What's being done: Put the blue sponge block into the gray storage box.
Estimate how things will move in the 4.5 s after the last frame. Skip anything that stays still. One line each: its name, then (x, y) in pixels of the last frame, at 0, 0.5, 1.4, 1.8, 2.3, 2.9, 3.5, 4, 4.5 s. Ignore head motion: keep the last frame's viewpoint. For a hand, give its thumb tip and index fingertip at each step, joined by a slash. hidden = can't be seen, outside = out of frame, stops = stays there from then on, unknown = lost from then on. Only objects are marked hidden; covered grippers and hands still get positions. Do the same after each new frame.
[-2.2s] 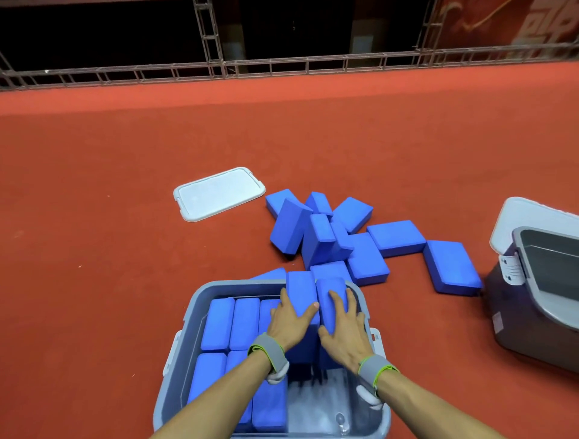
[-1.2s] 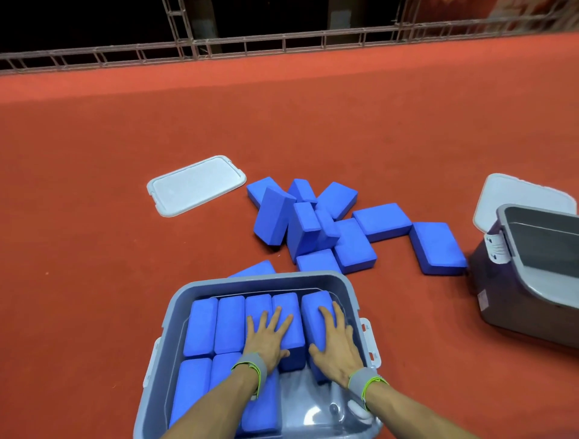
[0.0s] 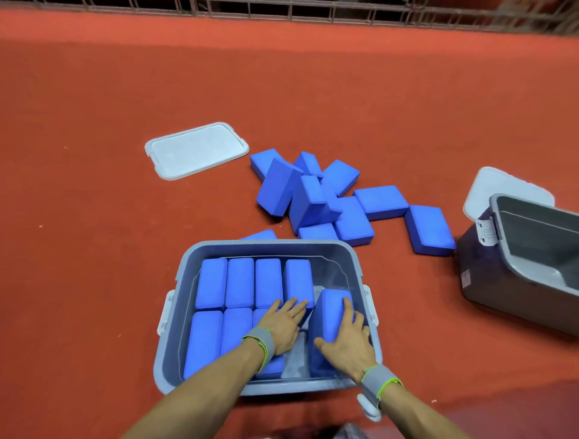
blue sponge block: (330, 326) (311, 327) (299, 330) (300, 340) stops
blue sponge block: (318, 233) (318, 233) (318, 233) (318, 233) (318, 233) (318, 233) (318, 233) (318, 233) (324, 248)
left hand: (295, 326)/(301, 304) (279, 308)/(292, 294) (299, 300)/(284, 315) (297, 312)/(291, 306) (296, 321)/(291, 308) (296, 302)/(293, 299) (325, 223)/(322, 205) (328, 212)/(329, 193) (327, 209)/(322, 198)
right hand: (316, 340)/(348, 299) (295, 350)/(324, 300) (282, 354)/(312, 303) (304, 336)/(305, 312) (301, 341)/(303, 320) (306, 322)/(308, 312) (352, 264)/(346, 262) (351, 245)/(349, 241) (339, 254)/(341, 266)

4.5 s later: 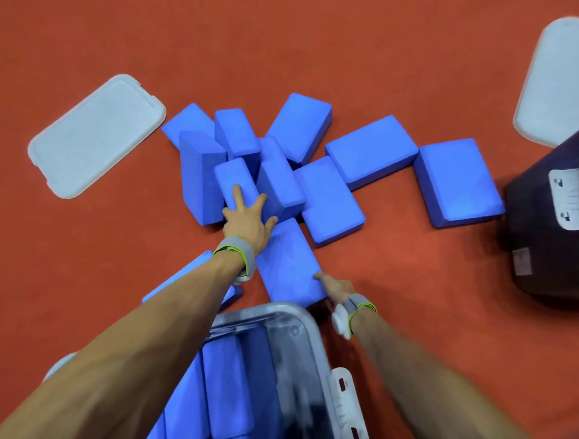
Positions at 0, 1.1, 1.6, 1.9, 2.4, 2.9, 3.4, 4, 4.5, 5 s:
blue sponge block: (237, 187) (156, 223) (177, 391) (203, 435) outside (237, 427) (251, 394) (264, 416) (263, 408) (260, 395)
blue sponge block: (289, 263) (298, 258) (350, 428) outside outside outside outside outside outside outside
left hand: (273, 216)/(263, 195) (143, 280)/(118, 255) outside outside outside outside (243, 438)/(281, 395) (246, 427)/(291, 394) (252, 422)/(291, 383) (254, 420)/(290, 380)
right hand: (311, 273)/(318, 288) (296, 264)/(355, 231) (341, 437)/(449, 358) outside outside outside outside outside outside outside/(280, 431)

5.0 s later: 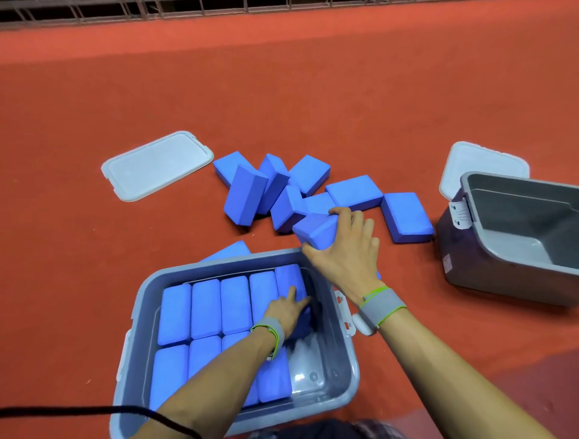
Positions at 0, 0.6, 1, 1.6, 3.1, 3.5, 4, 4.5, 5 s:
blue sponge block: (324, 237) (309, 305) (305, 352) (297, 356) (297, 363) (295, 350) stops
left hand: (284, 315)/(307, 294) (260, 326)/(268, 307) (253, 348)/(251, 318) (251, 357)/(249, 324) (233, 338)/(225, 313) (230, 338)/(222, 312) (217, 327)/(206, 302) (202, 329)/(194, 307) (200, 325)/(193, 303)
right hand: (307, 246)/(333, 217) (295, 274)/(314, 251) (291, 305)/(312, 282) (285, 309)/(312, 284) (284, 318)/(290, 298) (279, 322)/(289, 299) (267, 315)/(275, 289) (248, 330)/(254, 300) (237, 331)/(241, 298)

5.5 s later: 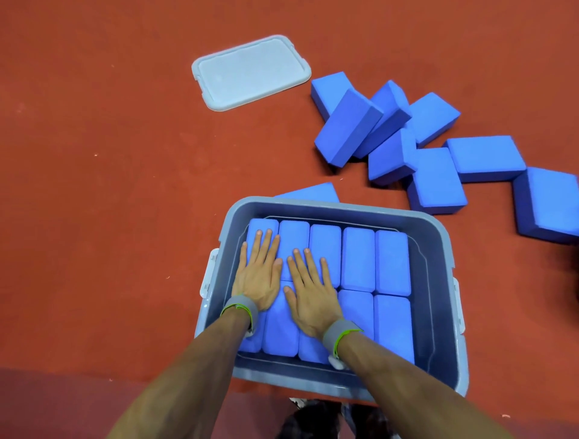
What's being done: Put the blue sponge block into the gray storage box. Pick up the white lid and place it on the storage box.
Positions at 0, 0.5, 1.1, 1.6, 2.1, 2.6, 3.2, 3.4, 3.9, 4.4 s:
left hand: (276, 259)/(274, 236) (282, 260)/(281, 237) (351, 279)/(356, 252) (319, 223)/(318, 202) (225, 106)/(227, 87) (214, 121)/(212, 107) (215, 113)/(202, 104) (214, 109)/(201, 99) (207, 86)/(202, 100) (212, 99)/(208, 105)
right hand: (289, 287)/(294, 259) (298, 286)/(304, 256) (372, 284)/(387, 259) (346, 237)/(354, 209) (239, 118)/(245, 93) (219, 115)/(226, 100) (230, 89)/(230, 99) (229, 93)/(229, 100) (233, 88)/(231, 101) (228, 93)/(229, 109)

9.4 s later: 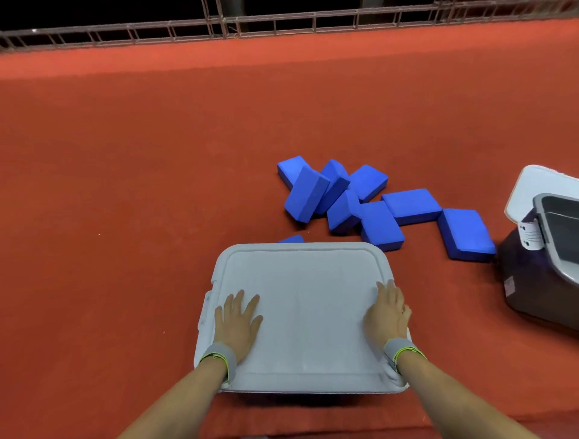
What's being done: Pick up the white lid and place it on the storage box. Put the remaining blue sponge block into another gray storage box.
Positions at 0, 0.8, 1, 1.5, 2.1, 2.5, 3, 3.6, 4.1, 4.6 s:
white plastic lid: (304, 316) (319, 314) (321, 317) (319, 318) (317, 320) (242, 305) (147, 304) (143, 291) stops
gray storage box: (305, 348) (305, 348) (305, 348) (305, 348) (313, 344) (242, 333) (159, 335) (156, 321) stops
gray storage box: (545, 262) (545, 262) (545, 262) (545, 262) (545, 262) (545, 262) (545, 262) (545, 262) (545, 262) outside
left hand: (262, 310)/(252, 293) (221, 303)/(207, 317) (222, 303)/(212, 313) (220, 302)/(209, 310) (218, 303)/(212, 310) (146, 300)/(138, 310) (59, 318)/(34, 322) (275, 246)/(274, 238) (477, 250)/(461, 246) (554, 249)/(536, 246)
right hand: (377, 308)/(381, 283) (288, 301)/(297, 284) (288, 301)/(298, 284) (291, 310)/(298, 292) (384, 312)/(414, 324) (302, 281)/(328, 290) (207, 270)/(223, 271) (304, 259)/(309, 263) (528, 260)/(542, 254) (555, 275)/(561, 276)

